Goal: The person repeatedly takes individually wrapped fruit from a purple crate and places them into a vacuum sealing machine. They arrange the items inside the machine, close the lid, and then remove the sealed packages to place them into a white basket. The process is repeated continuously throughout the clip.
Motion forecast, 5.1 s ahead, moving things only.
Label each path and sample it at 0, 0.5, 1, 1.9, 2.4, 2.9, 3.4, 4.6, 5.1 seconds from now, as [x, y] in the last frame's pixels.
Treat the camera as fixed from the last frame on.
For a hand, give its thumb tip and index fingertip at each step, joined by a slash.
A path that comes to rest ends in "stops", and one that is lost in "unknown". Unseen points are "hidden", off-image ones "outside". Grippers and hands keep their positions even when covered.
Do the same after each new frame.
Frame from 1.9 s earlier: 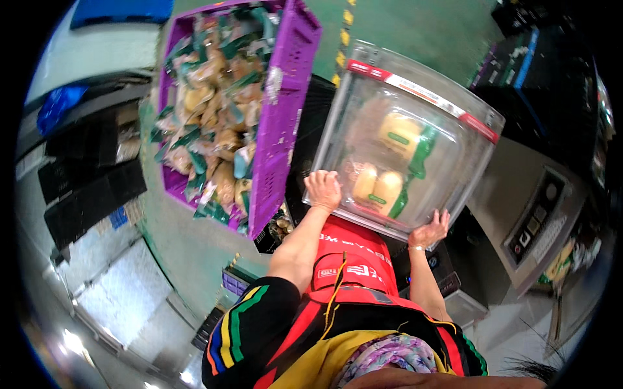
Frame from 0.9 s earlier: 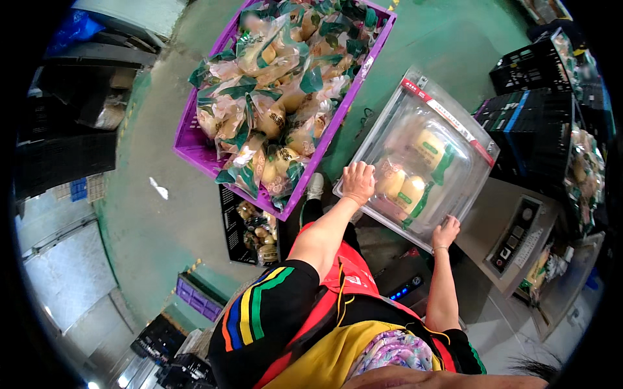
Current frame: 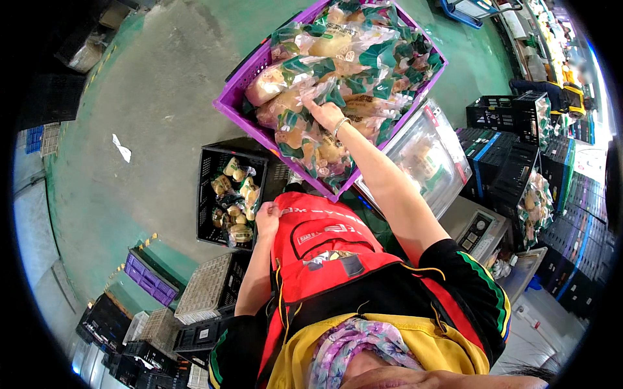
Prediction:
green-trimmed produce bag: [297, 105] [298, 105] [397, 171] [467, 261] [483, 288] [448, 295] [404, 322] [375, 321] [399, 318]
left hand: [275, 208]/[276, 204] [257, 183]/[255, 177] [369, 182]/[359, 148] [456, 237]/[451, 240] [483, 259]/[477, 263] [459, 267]/[456, 269] [427, 299]/[420, 300] [394, 317]/[387, 316] [416, 313]/[409, 312]
right hand: [303, 100]/[320, 113] [301, 109]/[306, 124] [420, 182]/[409, 161] [494, 267]/[483, 268] [494, 304]/[495, 298] [444, 318]/[446, 312] [392, 341]/[395, 336] [354, 329]/[356, 327] [345, 303]/[342, 300]

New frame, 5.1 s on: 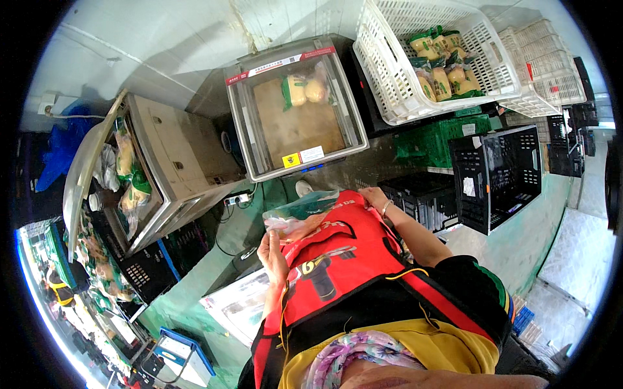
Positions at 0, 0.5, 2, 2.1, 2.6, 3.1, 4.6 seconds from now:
green-trimmed produce bag: [300, 216] [282, 200] [261, 221] [259, 221] [260, 215] stops
left hand: [271, 231]/[283, 228] [264, 212]/[272, 211] [234, 238]/[244, 238] [234, 237]/[244, 236] [234, 229]/[245, 229] [237, 223]/[246, 221] [235, 225]/[244, 224]
right hand: [358, 190]/[360, 198] [373, 198]/[380, 201] [327, 172]/[324, 174] [328, 170]/[324, 173] [331, 174]/[330, 174] [333, 175]/[333, 175] [321, 166]/[319, 165]

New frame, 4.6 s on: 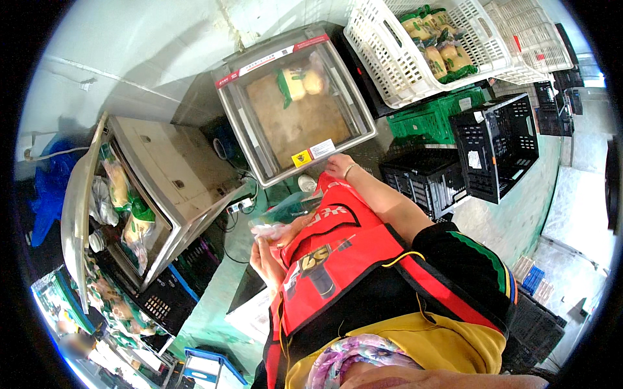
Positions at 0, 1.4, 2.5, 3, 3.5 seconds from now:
green-trimmed produce bag: [285, 220] [338, 145] [269, 180] [299, 137] [313, 129]
green-trimmed produce bag: [302, 82] [302, 82] [255, 96] stops
left hand: [260, 238]/[269, 235] [313, 154]/[324, 158] [234, 194]/[244, 192] [267, 140]/[277, 143] [312, 100]/[308, 108]
right hand: [328, 159]/[325, 158] [352, 106]/[350, 93] [250, 121]/[248, 112] [340, 142]/[336, 134] [347, 136]/[351, 134]

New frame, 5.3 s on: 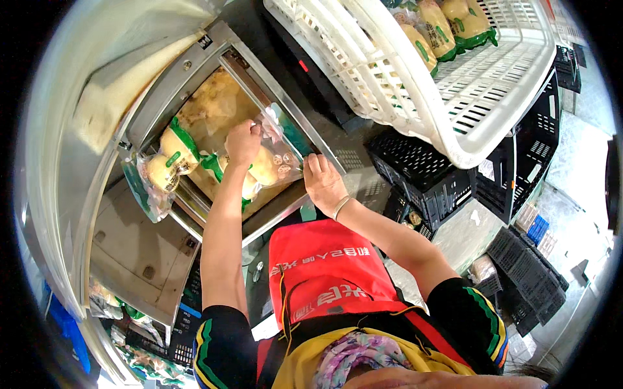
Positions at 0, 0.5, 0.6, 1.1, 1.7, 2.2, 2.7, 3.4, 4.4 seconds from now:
clear sealer lid with yellow sticker: [68, 146] [68, 146] [68, 146] [68, 146] [144, 178] [221, 153] [245, 162] [207, 167] [206, 186]
green-trimmed produce bag: [164, 167] [164, 167] [164, 167] [176, 148] [214, 331] [180, 321] [100, 124] outside outside
left hand: [257, 126]/[254, 129] [262, 119]/[256, 112] [235, 134]/[225, 122] [159, 168]/[163, 171] [218, 349]/[222, 344] [190, 360]/[183, 346] unknown
right hand: [311, 178]/[310, 164] [317, 179]/[311, 158] [322, 181]/[313, 160] [342, 205]/[319, 198] [189, 86]/[188, 65] [298, 172]/[288, 152] [291, 180]/[284, 161] [285, 172]/[275, 154] [285, 194]/[274, 172]

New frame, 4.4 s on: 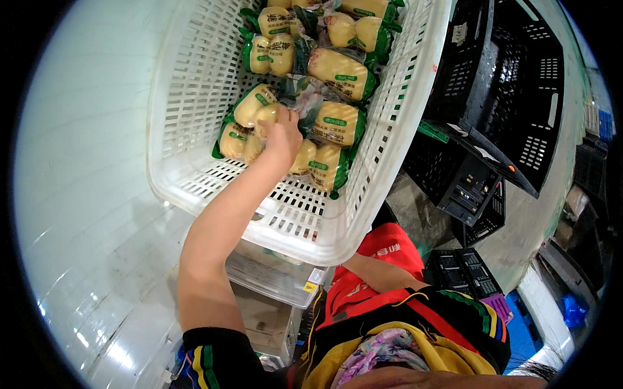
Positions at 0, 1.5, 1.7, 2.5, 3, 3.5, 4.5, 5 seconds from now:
green-trimmed produce bag: hidden hidden hidden hidden [478, 337] [467, 329] [445, 353] [446, 337]
green-trimmed produce bag: hidden hidden hidden [405, 333] [405, 333] [405, 333] [403, 316] [407, 324]
left hand: [284, 141]/[284, 125] [336, 293]/[329, 287] [360, 300]/[352, 295] [408, 321]/[405, 320] [468, 339]/[472, 338] [471, 332]/[472, 329] [457, 354]/[458, 352] [452, 339]/[453, 337]
right hand: [313, 261]/[301, 251] [318, 248]/[305, 241] [312, 243]/[301, 237] [296, 221]/[291, 215] [325, 270]/[322, 265] [364, 279]/[361, 274] [424, 312]/[420, 310] [409, 326]/[404, 328]

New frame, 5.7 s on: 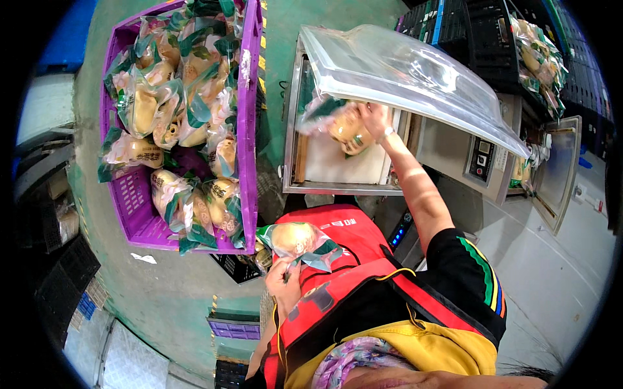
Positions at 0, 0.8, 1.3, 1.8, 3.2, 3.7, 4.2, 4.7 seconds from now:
green-trimmed produce bag: [300, 243] [320, 250] [351, 251] [409, 246] [455, 287] [491, 285] [480, 278] [425, 225]
green-trimmed produce bag: [341, 126] [328, 129] [352, 157] [475, 256] [383, 326] hidden hidden hidden
green-trimmed produce bag: [347, 100] [351, 105] [370, 127] [497, 252] [389, 324] hidden hidden hidden
left hand: [298, 264]/[293, 261] [321, 269]/[317, 268] [339, 267]/[337, 270] [406, 247]/[399, 248] [467, 282]/[464, 282] [498, 283]/[492, 283] [463, 283]/[470, 258] [378, 238]/[376, 242]
right hand: [358, 106]/[361, 102] [330, 96]/[334, 92] [372, 138]/[372, 134] [480, 257]/[485, 256] [389, 324]/[387, 324] [482, 291]/[491, 283] [505, 270]/[501, 267] [464, 199]/[459, 198]

